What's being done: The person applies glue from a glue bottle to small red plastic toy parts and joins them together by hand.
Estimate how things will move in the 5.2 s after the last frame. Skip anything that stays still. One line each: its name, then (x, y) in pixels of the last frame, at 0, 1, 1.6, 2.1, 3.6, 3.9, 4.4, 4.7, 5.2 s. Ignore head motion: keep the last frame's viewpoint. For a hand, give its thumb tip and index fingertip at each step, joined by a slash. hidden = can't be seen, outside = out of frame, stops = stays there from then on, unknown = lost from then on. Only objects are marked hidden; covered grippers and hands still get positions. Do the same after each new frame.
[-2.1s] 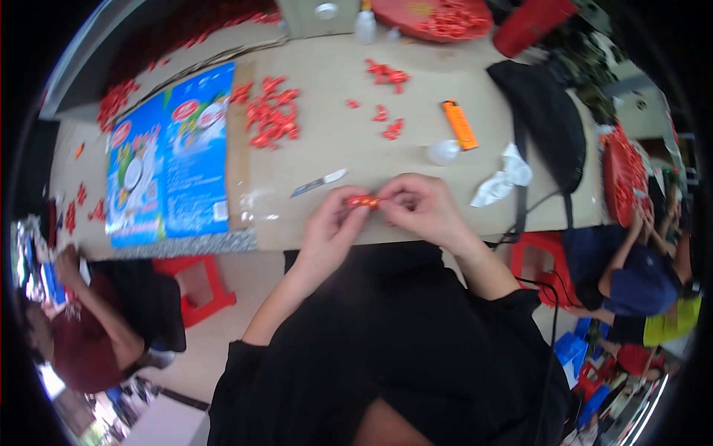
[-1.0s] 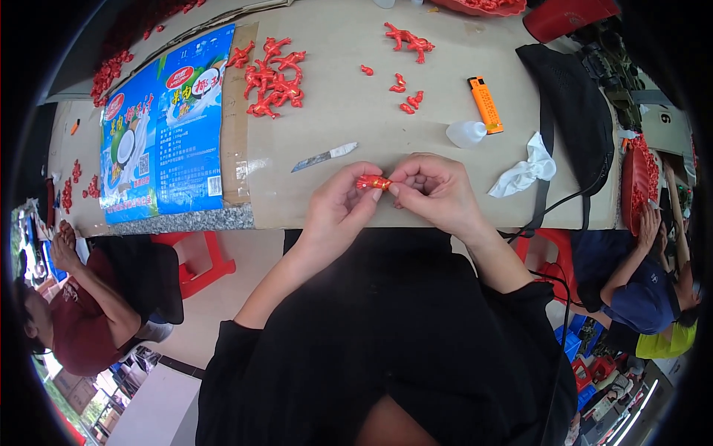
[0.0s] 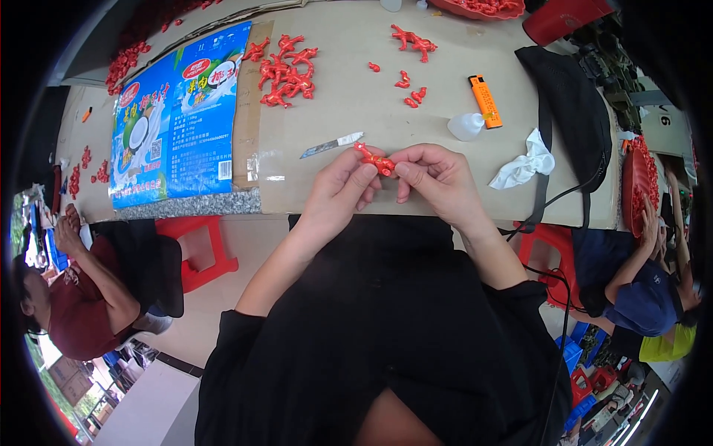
red plastic toy figure: (378, 162) (373, 162) (371, 162) (375, 168) (373, 170) (373, 169) (382, 169) (385, 166) (411, 36)
left hand: (373, 165)/(384, 159) (372, 168)/(382, 136) (367, 165)/(382, 137) (380, 176)/(381, 163) (385, 179)/(380, 166) (385, 179)/(379, 165) (373, 176)/(377, 168) (376, 173)/(373, 166) (408, 44)/(411, 34)
right hand: (401, 169)/(390, 165) (394, 180)/(390, 170) (392, 182)/(390, 171) (397, 171)/(396, 170) (395, 173)/(395, 173) (395, 173)/(395, 172) (398, 178)/(398, 167) (401, 177)/(401, 165) (455, 176)/(458, 169)

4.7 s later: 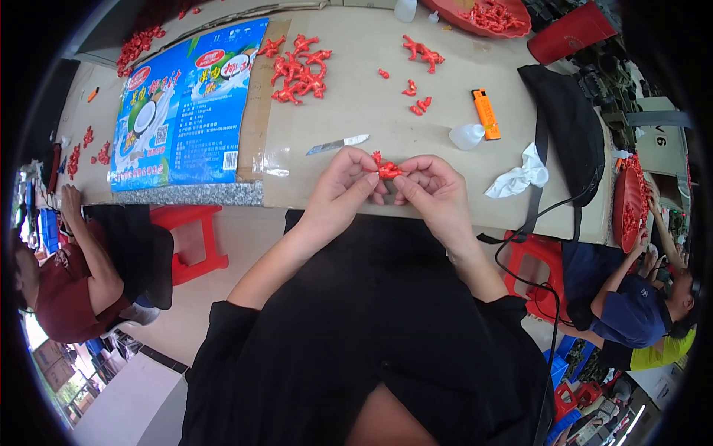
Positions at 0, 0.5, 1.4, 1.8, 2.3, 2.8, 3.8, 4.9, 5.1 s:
red plastic toy figure: (388, 169) (421, 49) (430, 44) stops
red plastic toy figure: (285, 96) (285, 96) (275, 99) (387, 172) (400, 166) (372, 153) (365, 144) stops
white glue bottle with yellow nozzle: (467, 136) (467, 136) (467, 139) (429, 176) (431, 166) (441, 146) (434, 166) (426, 168) (425, 169)
left hand: (378, 176)/(375, 169) (417, 56)/(420, 46) (283, 112)/(283, 103) (390, 185)/(393, 156) (388, 166)/(403, 156) (377, 171)/(376, 153) (378, 156)/(365, 139) stops
right hand: (401, 182)/(402, 170) (453, 185)/(456, 178) (463, 146)/(482, 127) (446, 175)/(425, 133) (449, 169)/(439, 136) (458, 153)/(449, 123) (428, 174)/(445, 155) unknown

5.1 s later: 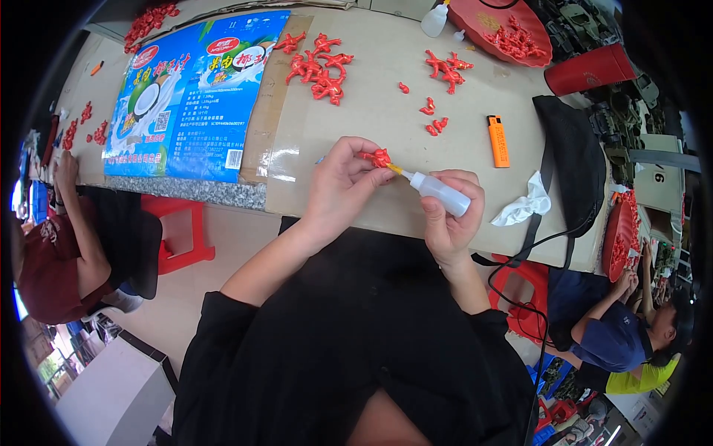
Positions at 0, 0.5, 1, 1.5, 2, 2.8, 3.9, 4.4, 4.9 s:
red plastic toy figure: (379, 158) (379, 158) (378, 158) (378, 158) (378, 159) (376, 157) (373, 179) stops
white glue bottle with yellow nozzle: (441, 194) (440, 194) (443, 193) hidden hidden (461, 184) (456, 185) (449, 192) (445, 193)

